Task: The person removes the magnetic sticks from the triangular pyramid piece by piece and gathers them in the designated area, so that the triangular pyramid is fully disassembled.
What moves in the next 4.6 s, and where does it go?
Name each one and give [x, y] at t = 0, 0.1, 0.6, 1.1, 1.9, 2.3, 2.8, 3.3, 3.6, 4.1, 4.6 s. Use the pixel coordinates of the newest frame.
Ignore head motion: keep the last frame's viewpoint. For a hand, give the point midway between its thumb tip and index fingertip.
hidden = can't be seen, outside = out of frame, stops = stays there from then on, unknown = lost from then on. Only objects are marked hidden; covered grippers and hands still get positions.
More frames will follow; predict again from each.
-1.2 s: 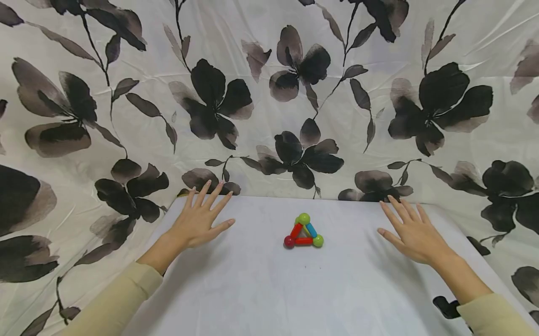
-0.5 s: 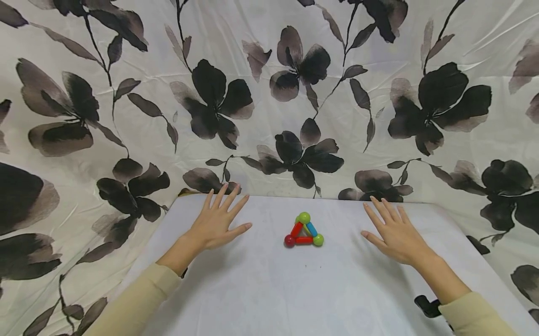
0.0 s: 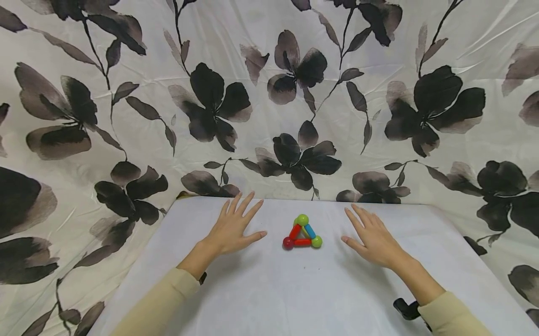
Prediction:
green magnetic ball: [302, 219] [302, 219] [302, 219] [302, 219] [303, 219] [302, 219] [295, 218] [287, 218] [282, 220] [276, 225] [271, 229]
blue magnetic stick: [310, 231] [310, 231] [310, 231] [310, 231] [309, 229] [309, 230] [311, 228] [318, 229] [321, 230] [325, 232] [329, 235]
red magnetic stick: [295, 231] [295, 231] [295, 231] [295, 231] [295, 231] [296, 235] [293, 232] [288, 233] [286, 235] [283, 238] [280, 240]
left hand: [256, 215] [259, 215] [273, 210] [287, 213] [296, 218] [297, 218] [289, 215] [282, 216] [277, 218] [270, 223] [266, 227]
right hand: [335, 222] [332, 222] [318, 223] [307, 227] [300, 230] [299, 231] [301, 230] [307, 231] [310, 232] [313, 234] [315, 235]

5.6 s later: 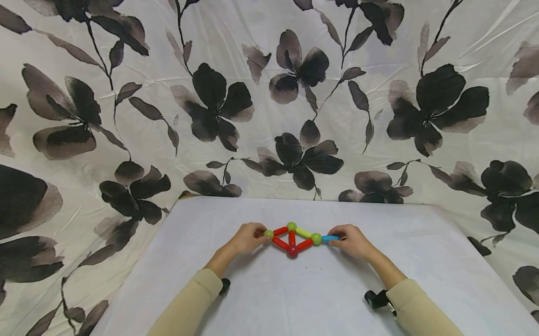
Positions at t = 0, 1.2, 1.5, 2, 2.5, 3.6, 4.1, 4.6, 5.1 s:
right hand: [319, 238] [319, 239] [319, 235] [302, 226] [280, 227] [269, 234] [269, 231] [270, 230] [278, 229]

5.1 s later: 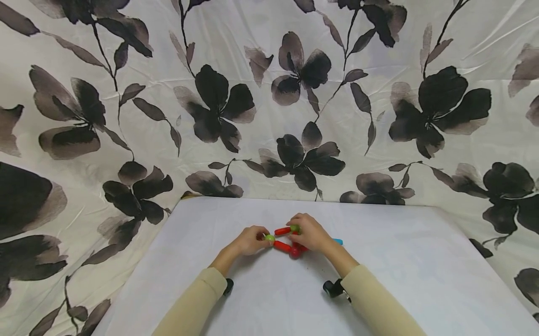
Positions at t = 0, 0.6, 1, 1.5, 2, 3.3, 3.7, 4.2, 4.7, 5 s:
green magnetic ball: [269, 240] [270, 239] [270, 238] [266, 236] [271, 226] [285, 211] stops
left hand: [263, 239] [263, 239] [264, 239] [261, 235] [264, 226] [278, 210] [268, 224] [268, 245] [272, 248] [272, 250]
right hand: [279, 230] [271, 240] [270, 245] [271, 248] [272, 249] [286, 251] stops

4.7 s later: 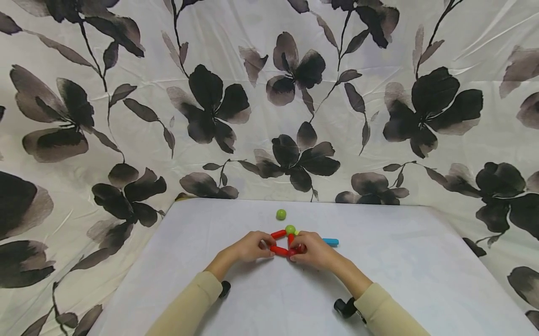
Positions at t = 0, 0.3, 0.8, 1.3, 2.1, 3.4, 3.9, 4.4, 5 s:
red magnetic stick: [280, 251] [280, 252] [280, 254] [279, 254] [276, 251] [238, 224] stops
left hand: [268, 249] [267, 252] [268, 254] [267, 254] [266, 253] [229, 228] stops

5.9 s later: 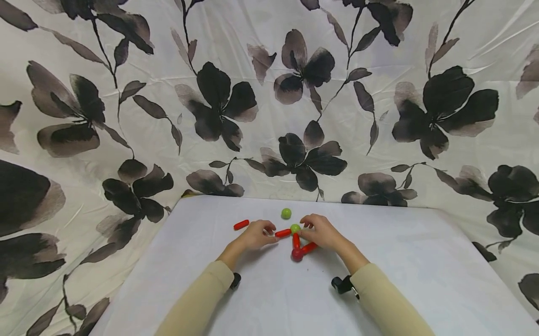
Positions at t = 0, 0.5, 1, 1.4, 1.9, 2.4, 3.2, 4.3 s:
red magnetic stick: [283, 233] [283, 233] [284, 232] [284, 232] [281, 231] [271, 232] [225, 229] [221, 227]
left hand: [270, 234] [272, 235] [273, 235] [273, 234] [271, 234] [260, 235] [215, 234] [211, 231]

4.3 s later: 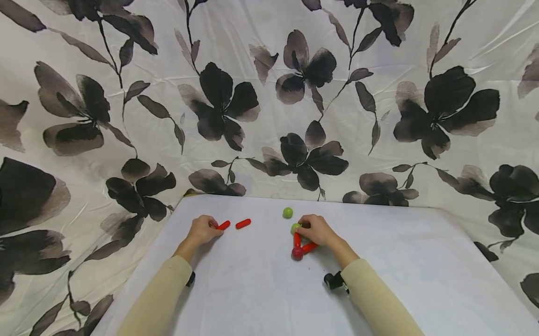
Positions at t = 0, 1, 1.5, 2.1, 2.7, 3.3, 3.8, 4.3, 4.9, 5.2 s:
dark red magnetic ball: [297, 253] [297, 253] [297, 253] [297, 252] [295, 251] [289, 251] stops
left hand: [213, 230] [226, 229] [264, 241] [289, 250] [288, 251] [284, 251] stops
right hand: [288, 227] [304, 236] [298, 244] [296, 249] [293, 250] [297, 249] [297, 249] [289, 237] [284, 243] [284, 242]

